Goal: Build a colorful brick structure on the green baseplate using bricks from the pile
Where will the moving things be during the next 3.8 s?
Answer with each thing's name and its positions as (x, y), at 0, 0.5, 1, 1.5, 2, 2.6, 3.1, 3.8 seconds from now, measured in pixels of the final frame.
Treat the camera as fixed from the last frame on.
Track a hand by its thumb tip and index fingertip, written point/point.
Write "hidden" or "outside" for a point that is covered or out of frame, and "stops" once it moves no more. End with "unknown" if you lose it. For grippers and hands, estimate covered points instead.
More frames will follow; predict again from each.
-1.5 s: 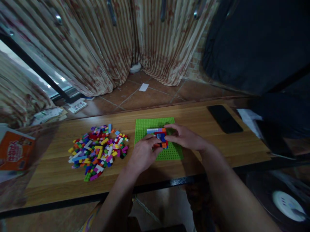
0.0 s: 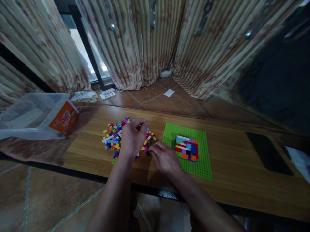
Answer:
left hand: (147, 123)/(150, 124) (150, 124)/(153, 125) (148, 124)/(151, 124) (149, 126)/(152, 127) (170, 147)/(170, 140) stops
right hand: (152, 152)/(147, 152) (154, 149)/(148, 150) (158, 141)/(155, 140) (164, 138)/(161, 140) (202, 163)/(201, 164) (195, 159)/(198, 158) (201, 155)/(198, 156) (197, 155)/(195, 156)

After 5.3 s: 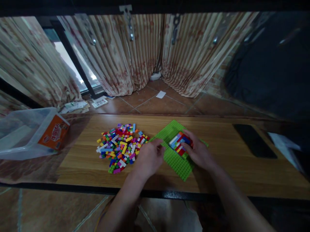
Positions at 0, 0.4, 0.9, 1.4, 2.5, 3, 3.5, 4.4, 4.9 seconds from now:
green baseplate with brick structure: (177, 147) (177, 147) (181, 147) (179, 153) (178, 156) stops
long white brick: hidden hidden hidden (141, 140) (179, 140) (189, 146) (186, 144) (189, 149) (189, 149)
left hand: (160, 147)/(163, 145) (134, 147)/(136, 144) (137, 144)/(140, 143) (137, 142)/(139, 141) (180, 146)/(178, 144) (190, 148)/(189, 150) (190, 148)/(188, 152) (176, 142)/(176, 145) (174, 142)/(174, 146)
right hand: (182, 143)/(182, 131) (182, 143)/(181, 129) (186, 142)/(184, 128) (184, 150)/(179, 132) (180, 141)/(178, 139) (190, 142)/(188, 138) (184, 153)/(184, 140) (186, 157)/(188, 145) (188, 153)/(189, 142)

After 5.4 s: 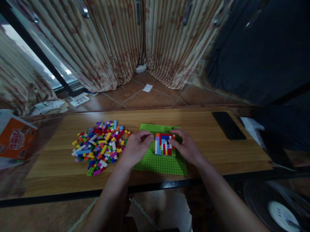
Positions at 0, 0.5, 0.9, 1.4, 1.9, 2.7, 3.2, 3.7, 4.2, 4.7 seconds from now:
lime green brick: (91, 172) (91, 172) (91, 172) (91, 172) (91, 172) (89, 169) (92, 166) (174, 139) (173, 141) (173, 141)
left hand: (154, 136)/(155, 139) (155, 137)/(156, 140) (153, 137)/(154, 139) (150, 137)/(153, 139) (147, 135)/(150, 135) (60, 126)/(65, 126) (67, 125)/(71, 125) (117, 126)/(120, 126) (148, 137)/(151, 137) (147, 139)/(150, 140)
right hand: (170, 139)/(169, 133) (170, 139)/(169, 135) (168, 144)/(169, 134) (168, 145)/(168, 135) (168, 142)/(168, 133) (87, 182)/(87, 179) (91, 170)/(90, 168) (172, 139)/(174, 135) (170, 142)/(174, 142) (173, 139)/(174, 146)

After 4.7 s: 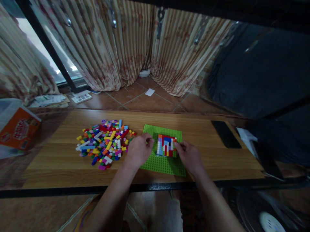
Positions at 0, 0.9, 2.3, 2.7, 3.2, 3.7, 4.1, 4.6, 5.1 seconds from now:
left hand: (151, 140)/(153, 141) (161, 147)/(159, 144) (166, 153)/(164, 146) (152, 145)/(153, 141) (98, 134)/(105, 132) (101, 139)/(103, 137) (112, 130)/(116, 132) (103, 126)/(107, 120) (105, 125)/(105, 123)
right hand: (175, 143)/(176, 149) (180, 135)/(176, 147) (177, 134)/(175, 140) (178, 136)/(177, 141) (177, 136)/(177, 141) (177, 136)/(177, 142) (177, 136)/(177, 143) (177, 136)/(176, 143) (176, 134)/(175, 141)

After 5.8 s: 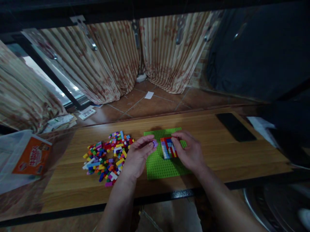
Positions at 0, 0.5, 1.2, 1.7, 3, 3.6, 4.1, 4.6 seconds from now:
small lavender brick: (155, 143) (170, 139) (173, 142) (173, 143) (174, 142) (174, 143) (178, 141) (181, 141)
left hand: (156, 145)/(154, 137) (160, 144)/(158, 139) (158, 145)/(158, 143) (158, 146)/(159, 144) (165, 148)/(167, 147) (166, 151)/(169, 144) (170, 147)/(168, 138) (171, 145)/(168, 138)
right hand: (174, 139)/(171, 138) (169, 142)/(167, 140) (175, 145)/(169, 143) (175, 144)/(169, 145) (175, 145)/(171, 140) (175, 145)/(170, 144) (180, 143)/(175, 142) (182, 142)/(177, 141)

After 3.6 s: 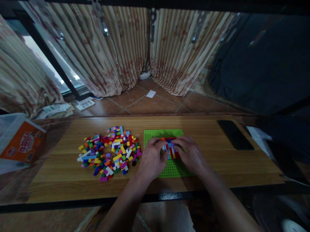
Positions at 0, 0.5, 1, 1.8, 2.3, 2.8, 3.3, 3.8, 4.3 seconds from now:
small lavender brick: (173, 144) (178, 143) (180, 142) (173, 146) stops
left hand: (166, 152)/(169, 144) (170, 147)/(168, 139) (171, 145)/(168, 138) (167, 150)/(164, 136) (169, 150)/(166, 137) (169, 150)/(166, 137) (169, 151)/(165, 138) (165, 148)/(162, 135) (130, 137)/(129, 130)
right hand: (175, 146)/(170, 145) (181, 144)/(176, 143) (182, 144)/(178, 143) (176, 145)/(171, 145) (175, 146)/(170, 144) (178, 140)/(181, 134) (174, 142)/(178, 135) (174, 142)/(175, 136) (174, 142)/(176, 138)

